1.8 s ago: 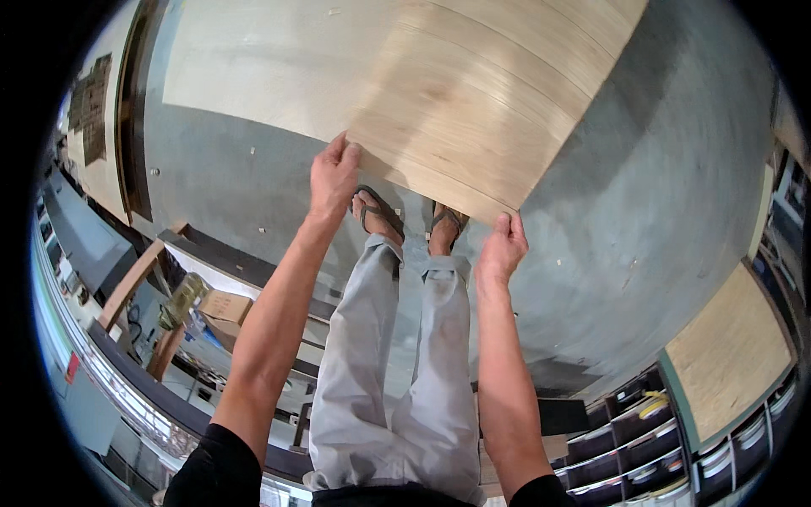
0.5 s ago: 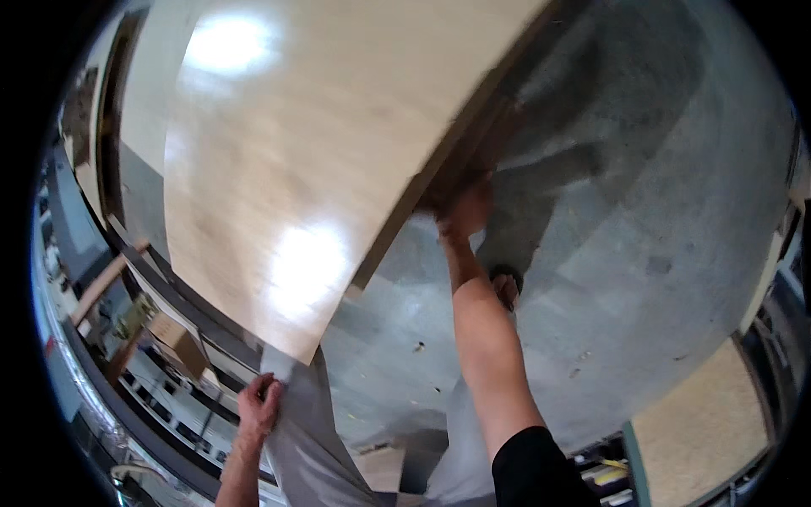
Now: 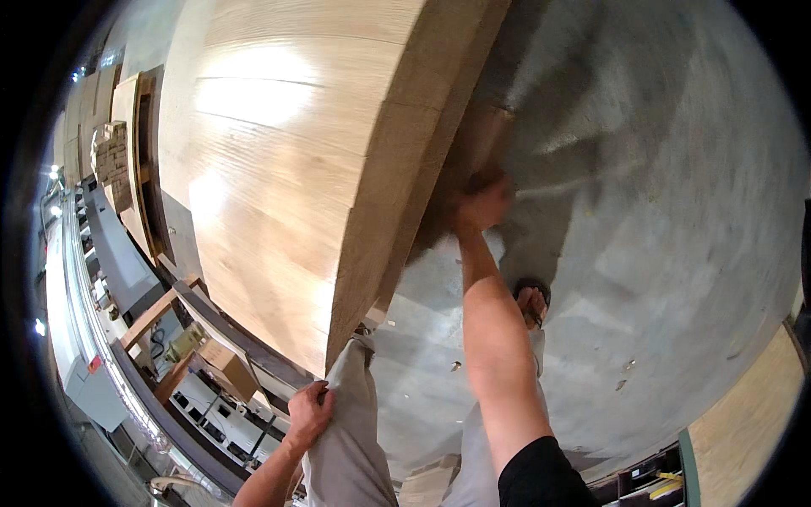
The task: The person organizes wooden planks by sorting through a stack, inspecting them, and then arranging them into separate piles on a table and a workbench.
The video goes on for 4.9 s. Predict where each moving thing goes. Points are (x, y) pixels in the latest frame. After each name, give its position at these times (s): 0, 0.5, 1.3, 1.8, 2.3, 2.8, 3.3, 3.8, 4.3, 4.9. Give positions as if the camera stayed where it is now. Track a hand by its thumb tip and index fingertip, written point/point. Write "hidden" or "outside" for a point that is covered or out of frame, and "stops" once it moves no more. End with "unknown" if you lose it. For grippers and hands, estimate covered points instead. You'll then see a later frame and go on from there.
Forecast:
short brown wooden board: (463, 175) (588, 260) hidden hidden outside outside outside hidden outside outside
left hand: (331, 393)/(325, 385) (485, 386)/(473, 351) unknown
right hand: (469, 183)/(508, 182) (593, 271)/(588, 259) unknown

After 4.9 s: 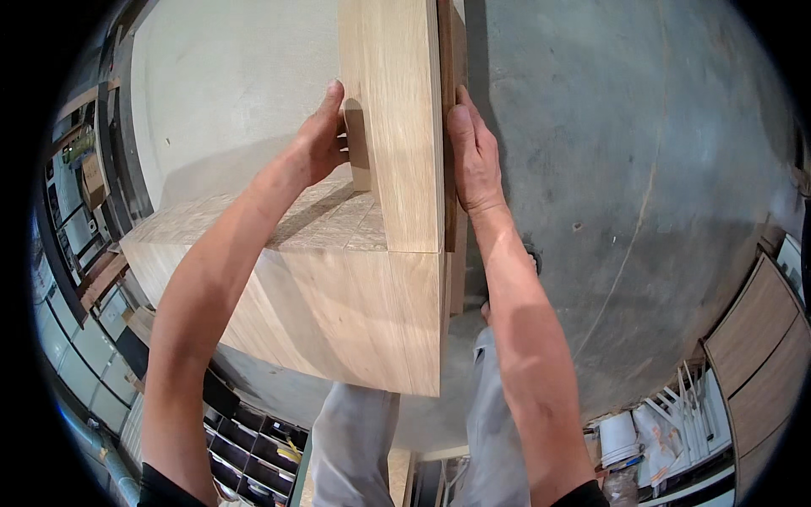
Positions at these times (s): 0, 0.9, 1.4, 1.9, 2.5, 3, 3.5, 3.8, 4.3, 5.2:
short brown wooden board: (450, 120) (486, 115) (527, 167) (546, 371) (484, 459) (432, 469) (281, 477) (231, 426) (177, 373) (153, 266)
left hand: (338, 83)/(361, 107) (336, 90)/(336, 115) (305, 123)/(300, 118) (466, 441)/(449, 395) (455, 476)/(464, 459) (434, 452)/(445, 444) (301, 479)/(305, 470) (251, 436)/(251, 423) (190, 390)/(190, 379) (157, 270)/(162, 270)
right hand: (457, 109)/(465, 93) (493, 117)/(498, 98) (520, 201)/(518, 197) (524, 409)/(524, 396) (512, 448)/(503, 442) (476, 460)/(472, 451) (327, 462)/(328, 450) (253, 420)/(258, 415) (160, 367)/(167, 367) (157, 348)/(166, 346)

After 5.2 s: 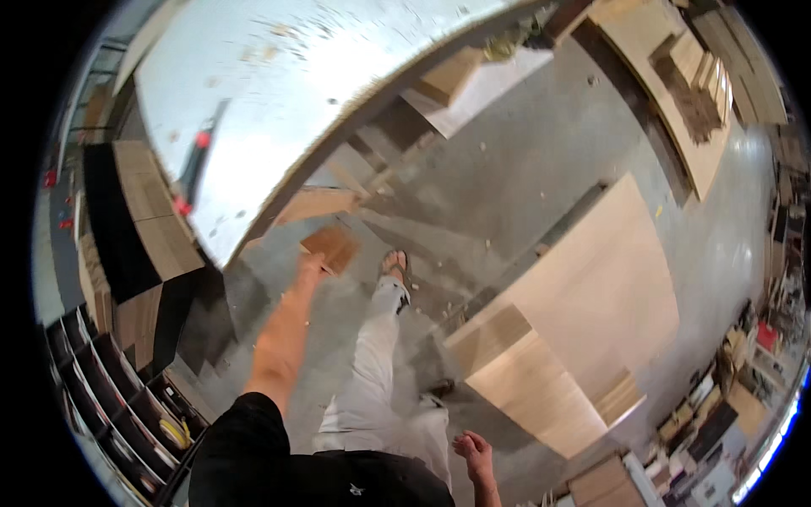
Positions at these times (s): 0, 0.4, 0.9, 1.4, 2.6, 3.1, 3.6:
short brown wooden board: (331, 247) (337, 225) (339, 220) (339, 220) hidden hidden hidden
left hand: (325, 253)/(322, 253) (331, 225)/(324, 222) (375, 273)/(375, 279) unknown
right hand: (467, 437)/(464, 433) (457, 433)/(452, 432) (459, 419)/(453, 415) unknown

